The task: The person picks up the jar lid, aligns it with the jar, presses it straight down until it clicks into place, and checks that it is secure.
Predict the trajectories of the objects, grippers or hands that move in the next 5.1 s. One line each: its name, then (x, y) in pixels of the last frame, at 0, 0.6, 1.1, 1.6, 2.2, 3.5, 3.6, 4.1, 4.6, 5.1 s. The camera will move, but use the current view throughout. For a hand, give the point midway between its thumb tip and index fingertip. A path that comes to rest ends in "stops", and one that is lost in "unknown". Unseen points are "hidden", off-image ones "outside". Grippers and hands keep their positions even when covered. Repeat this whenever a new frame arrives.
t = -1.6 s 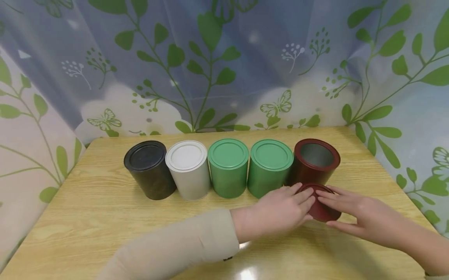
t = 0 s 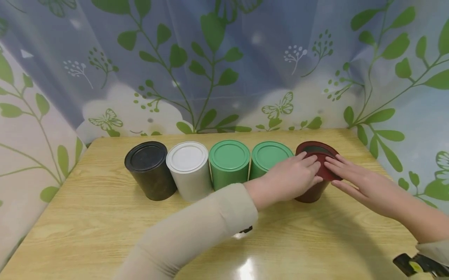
dark red round jar lid: (321, 166) (317, 158) stops
left hand: (316, 171) (313, 166) (313, 163) (315, 157) (314, 158) (318, 159) (318, 159) (315, 161) (312, 157) (311, 158)
right hand: (323, 171) (320, 166) (319, 163) (318, 158) (317, 157) (317, 163) (317, 162) (319, 161) stops

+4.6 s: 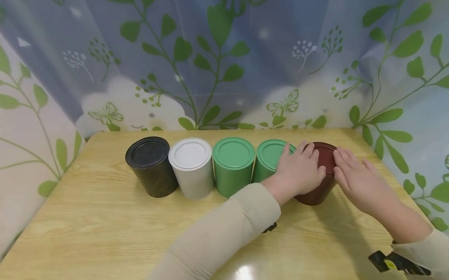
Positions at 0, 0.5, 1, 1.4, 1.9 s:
left hand: (319, 157) (318, 158) (322, 156) (328, 157) (318, 157)

